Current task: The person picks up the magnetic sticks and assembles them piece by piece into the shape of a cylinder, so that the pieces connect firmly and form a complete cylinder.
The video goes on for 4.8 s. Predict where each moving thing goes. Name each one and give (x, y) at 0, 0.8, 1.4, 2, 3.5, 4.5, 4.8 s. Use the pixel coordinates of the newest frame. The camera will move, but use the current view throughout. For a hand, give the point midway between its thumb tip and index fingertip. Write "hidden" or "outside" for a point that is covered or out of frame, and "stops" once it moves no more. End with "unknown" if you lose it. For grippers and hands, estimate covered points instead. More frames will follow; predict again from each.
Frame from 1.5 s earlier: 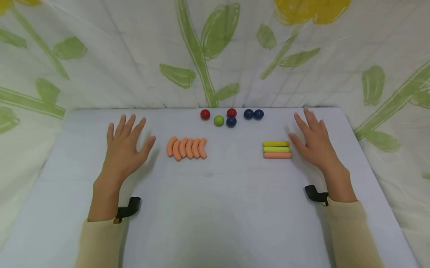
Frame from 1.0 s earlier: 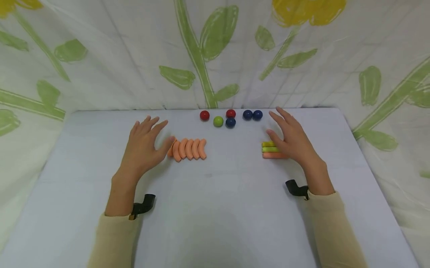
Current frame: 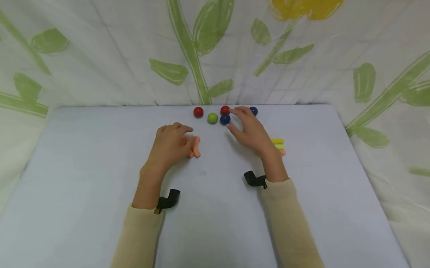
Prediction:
curved peach magnetic stick: (196, 147) (196, 147) (201, 142) (204, 147) (213, 149) (208, 146) (209, 147)
dark blue magnetic ball: (225, 119) (225, 119) (225, 121) (225, 126) (221, 123) (214, 127) (214, 128)
left hand: (190, 135) (195, 140) (199, 143) (204, 145) (212, 144) (209, 140) (209, 139)
right hand: (226, 119) (221, 121) (222, 124) (221, 126) (216, 124) (210, 129) (209, 129)

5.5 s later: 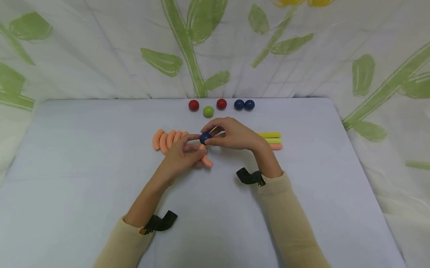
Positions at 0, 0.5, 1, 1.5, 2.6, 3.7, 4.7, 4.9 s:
curved peach magnetic stick: (204, 159) (203, 169) (200, 180) (195, 186) (196, 188) (196, 189) (196, 193) (196, 194)
dark blue magnetic ball: (205, 138) (205, 150) (200, 158) (193, 166) (190, 168) (188, 170) (185, 179) (185, 179)
curved peach magnetic stick: (184, 137) (184, 137) (184, 137) (184, 137) (194, 146) (200, 159) (196, 162) (196, 162)
left hand: (201, 142) (201, 151) (198, 160) (193, 169) (189, 171) (190, 171) (187, 169) (186, 170)
right hand: (202, 139) (203, 140) (206, 129) (187, 136) (191, 147) (196, 161) (191, 164) (193, 164)

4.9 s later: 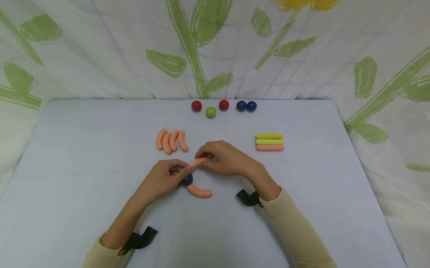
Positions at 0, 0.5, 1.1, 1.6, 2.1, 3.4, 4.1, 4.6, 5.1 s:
lime green magnetic ball: (211, 112) (211, 112) (211, 112) (211, 112) (211, 112) (209, 117) (206, 124) (208, 149) (207, 155)
right hand: (195, 164) (194, 164) (198, 154) (202, 147) (208, 132) (205, 117) (202, 124) (205, 150) (204, 156)

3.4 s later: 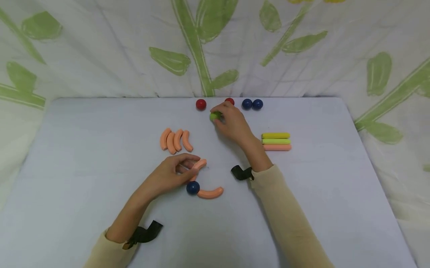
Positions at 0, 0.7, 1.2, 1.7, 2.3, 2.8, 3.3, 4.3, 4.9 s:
curved peach magnetic stick: (211, 194) (211, 193) (211, 193) (211, 192) (218, 190) (218, 193) stops
dark blue magnetic ball: (193, 188) (193, 187) (194, 187) (193, 187) (200, 190) (198, 194) (198, 196) stops
curved peach magnetic stick: (198, 167) (197, 166) (196, 166) (196, 165) (196, 169) (192, 177) (191, 178) (190, 180) (188, 183)
lime green magnetic ball: (214, 116) (211, 124) (214, 150) (213, 156) (207, 158) (204, 161) (203, 162) (201, 163) (197, 164)
right hand: (210, 116) (207, 123) (210, 150) (209, 157) (205, 159) (202, 162) (203, 162) (205, 144) (192, 138)

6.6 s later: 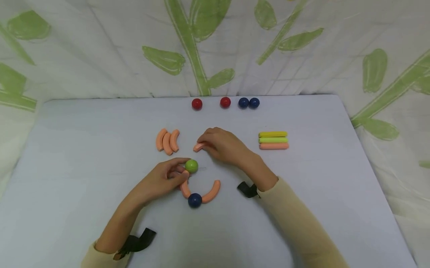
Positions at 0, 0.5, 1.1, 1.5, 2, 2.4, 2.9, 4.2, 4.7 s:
curved peach magnetic stick: (184, 185) (184, 184) (183, 185) (183, 185) (183, 185) (184, 186) (183, 187) (183, 193) (182, 195)
lime green magnetic ball: (191, 166) (191, 165) (189, 165) (189, 166) (189, 166) (189, 166) (188, 166) (186, 174) (184, 176)
curved peach magnetic stick: (201, 145) (208, 149) (208, 152) (209, 152) (209, 152) (209, 152) (203, 158) (199, 162) (197, 160)
right hand: (196, 147) (202, 150) (202, 153) (202, 155) (203, 154) (203, 154) (197, 161) stops

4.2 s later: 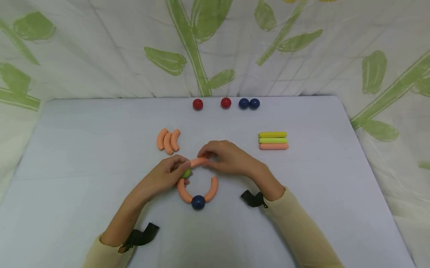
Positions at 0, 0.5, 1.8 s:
dark blue magnetic ball: (198, 202) (199, 203) (204, 208)
curved peach magnetic stick: (183, 192) (183, 194) (185, 205)
lime green magnetic ball: (186, 173) (185, 175) (178, 186)
curved peach magnetic stick: (199, 162) (198, 159) (188, 167)
right hand: (198, 162) (195, 161) (193, 107)

